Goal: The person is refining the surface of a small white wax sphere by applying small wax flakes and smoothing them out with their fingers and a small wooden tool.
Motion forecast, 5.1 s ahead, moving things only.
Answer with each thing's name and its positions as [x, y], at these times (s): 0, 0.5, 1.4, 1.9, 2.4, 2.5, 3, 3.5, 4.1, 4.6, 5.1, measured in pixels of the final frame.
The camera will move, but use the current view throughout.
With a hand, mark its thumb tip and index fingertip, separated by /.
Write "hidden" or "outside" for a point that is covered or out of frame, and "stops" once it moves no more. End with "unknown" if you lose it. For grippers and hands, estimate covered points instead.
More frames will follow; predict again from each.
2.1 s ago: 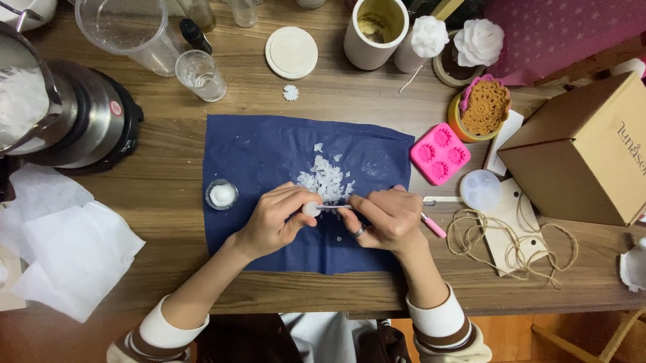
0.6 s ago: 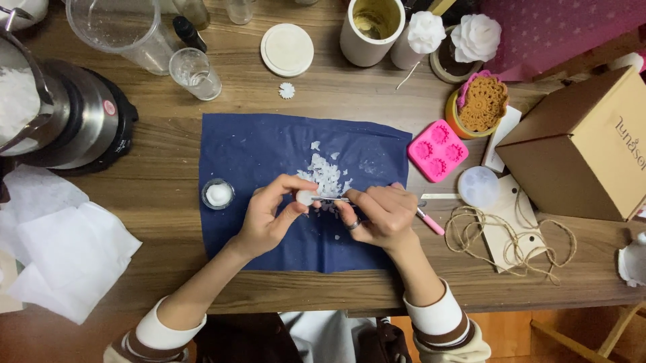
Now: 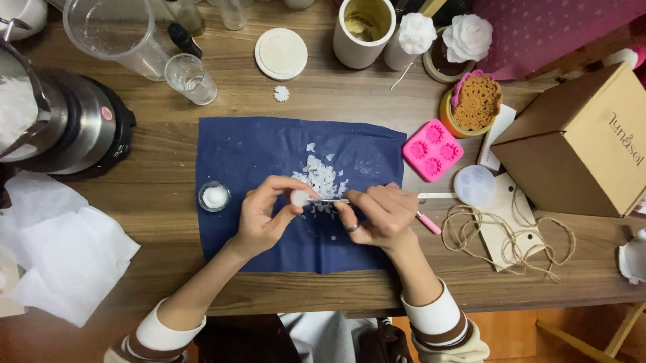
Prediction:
small white wax sphere: [299, 198] [298, 204] [296, 210] [297, 214] [299, 198] [283, 190] [263, 194] [282, 188] [301, 182] [292, 186] [293, 189]
thin metal spatula: [337, 201] [333, 200] [332, 210] [330, 212] [334, 201] [334, 198] [329, 195] stops
left hand: [306, 206]/[308, 186] [311, 207]/[303, 194] [297, 217]/[314, 205] [294, 213]/[310, 221] [296, 202]/[308, 188] [281, 190]/[299, 181] [291, 180]/[301, 186] [304, 190]/[306, 206] [306, 193]/[310, 173] [302, 187]/[301, 170] [300, 186]/[299, 174]
right hand: [338, 203]/[346, 202] [336, 202]/[341, 199] [331, 212]/[338, 208] [329, 215]/[336, 211] [332, 206]/[336, 204] [332, 202]/[338, 200] [330, 197]/[339, 197] [336, 195]/[343, 193] [335, 192]/[343, 193] [332, 193]/[341, 194] [330, 196]/[338, 198]

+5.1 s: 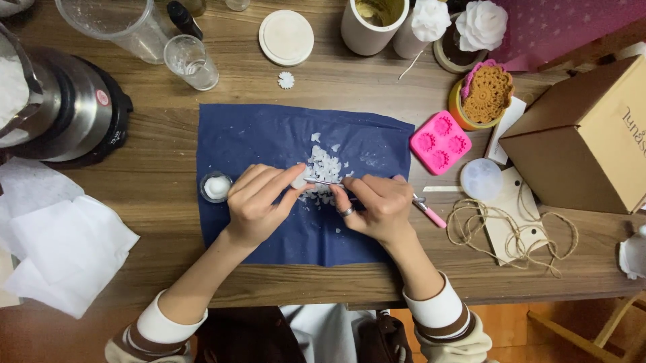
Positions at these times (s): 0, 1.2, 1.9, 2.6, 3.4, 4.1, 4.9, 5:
small white wax sphere: [299, 180] [303, 209] [304, 187] [300, 200] [302, 212] [283, 191] [291, 167] [297, 167]
thin metal spatula: [335, 184] [334, 205] [338, 190] [336, 201] [333, 208] [332, 187] [336, 181] [336, 180]
left hand: [307, 178]/[306, 165] [295, 212]/[310, 220] [310, 195]/[316, 171] [302, 207]/[313, 204] [295, 200]/[297, 231] [300, 187]/[310, 175] [293, 170]/[306, 158] [298, 169]/[310, 156]
right hand: [336, 188]/[344, 190] [333, 208]/[340, 204] [340, 192]/[343, 192] [334, 203]/[339, 200] [335, 211]/[338, 206] [334, 190]/[343, 188] [340, 182]/[347, 183] [337, 182]/[346, 185]

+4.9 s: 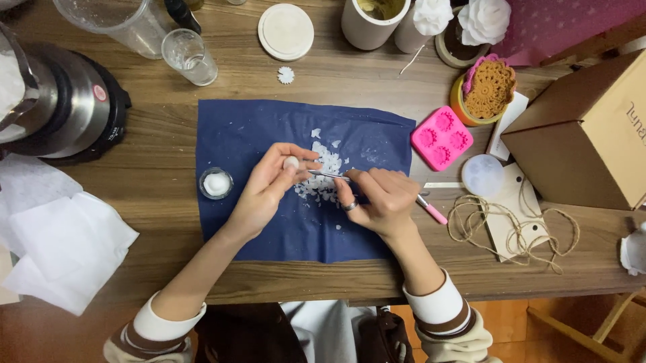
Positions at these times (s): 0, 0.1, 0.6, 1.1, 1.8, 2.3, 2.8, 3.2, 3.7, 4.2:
small white wax sphere: [291, 163] [297, 163] [303, 175] [301, 178] [305, 178] [301, 185] [300, 189] [299, 197] [293, 210] [301, 194]
thin metal spatula: [337, 177] [337, 177] [335, 179] [334, 180] [337, 182] [334, 189] [333, 193] [333, 198] [327, 208] [342, 189]
left hand: [293, 167]/[306, 155] [298, 166]/[311, 152] [318, 184]/[311, 161] [320, 184]/[318, 159] [306, 179]/[316, 167] [298, 189]/[316, 184] [296, 186]/[318, 196] [295, 184]/[310, 212] [300, 186]/[281, 226] [300, 175]/[298, 217]
right hand: [340, 178]/[348, 180] [338, 178]/[347, 182] [338, 182]/[347, 182] [336, 181]/[341, 180] [339, 183]/[344, 180] [336, 189]/[339, 186] [336, 194]/[338, 189] [334, 200]/[338, 194] [331, 208]/[332, 202] [331, 196]/[337, 179]

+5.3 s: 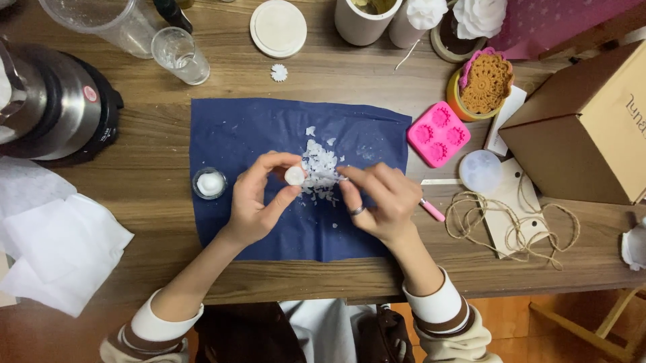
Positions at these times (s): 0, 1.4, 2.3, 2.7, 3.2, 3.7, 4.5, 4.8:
small white wax sphere: [295, 175] [295, 179] [294, 189] [292, 196] [286, 210] [292, 197] [283, 201] [272, 219]
thin metal spatula: [337, 178] [326, 182] [325, 192] [322, 198] [317, 210] [331, 183] [388, 271] [338, 341]
left hand: [300, 184]/[298, 159] [307, 180]/[304, 167] [295, 195]/[308, 191] [282, 192]/[295, 209] [288, 186]/[272, 230] [296, 182]/[312, 195] [315, 195]/[304, 212] [288, 213]/[297, 214]
right hand: [341, 180]/[338, 171] [333, 183]/[331, 174] [332, 195]/[331, 187] [329, 201]/[328, 192] [326, 211]/[322, 202] [337, 186]/[336, 174] [379, 272]/[387, 257] [349, 344]/[339, 329]

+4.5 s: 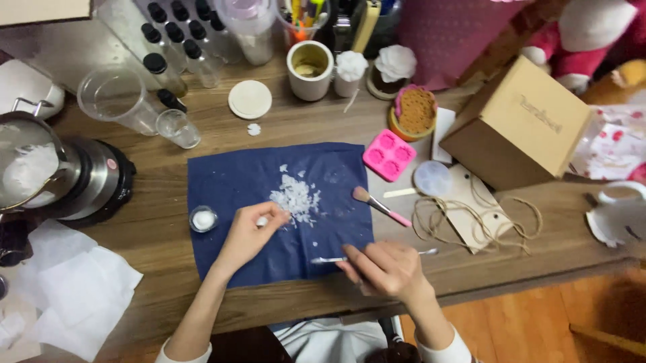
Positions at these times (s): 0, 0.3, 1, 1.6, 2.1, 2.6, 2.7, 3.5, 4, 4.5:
small white wax sphere: [262, 221] [252, 234] [223, 274] [255, 164] [229, 142] [237, 142] [238, 145] [238, 166] [232, 172] [221, 180]
thin metal spatula: [348, 259] [318, 334] [379, 313] [320, 136] [283, 138] [276, 146] [274, 149] [275, 163] [275, 171] [272, 182]
left hand: [289, 213]/[282, 228] [268, 231]/[277, 232] [211, 265]/[238, 282] [280, 162]/[268, 138] [236, 134]/[226, 127] [248, 133]/[234, 126] [252, 141]/[233, 128] [244, 170]/[252, 148] [218, 178]/[254, 163] [194, 180]/[249, 186]
right hand: [340, 260]/[347, 248] [327, 335]/[319, 325] [381, 322]/[370, 337] [319, 143]/[317, 124] [293, 136]/[286, 138] [286, 144]/[286, 138] [283, 150]/[287, 143] [284, 164]/[286, 150] [283, 174]/[285, 157] [283, 187]/[281, 167]

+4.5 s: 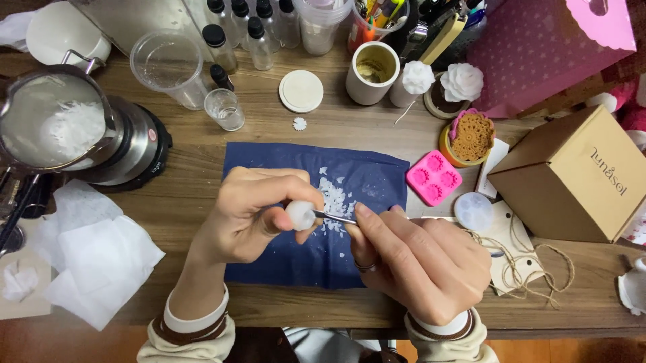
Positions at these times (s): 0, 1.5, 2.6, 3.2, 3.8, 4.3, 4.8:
thin metal spatula: [348, 221] [360, 235] [364, 228] [370, 223] [373, 221] [371, 216] [367, 208]
wooden desk drawer: [515, 334] [507, 331] [495, 356] [494, 346] [499, 348] stops
left hand: [285, 223]/[320, 218] [304, 232]/[304, 250] [308, 229]/[308, 250] [313, 224]/[314, 243] [317, 224]/[318, 244] [315, 220]/[313, 243] [307, 219]/[304, 241]
right hand: [360, 229]/[360, 205] [379, 329]/[387, 326] [431, 322]/[440, 312] [433, 322]/[441, 303] [444, 318]/[459, 309] [459, 329]/[479, 342] [454, 359]/[447, 330]

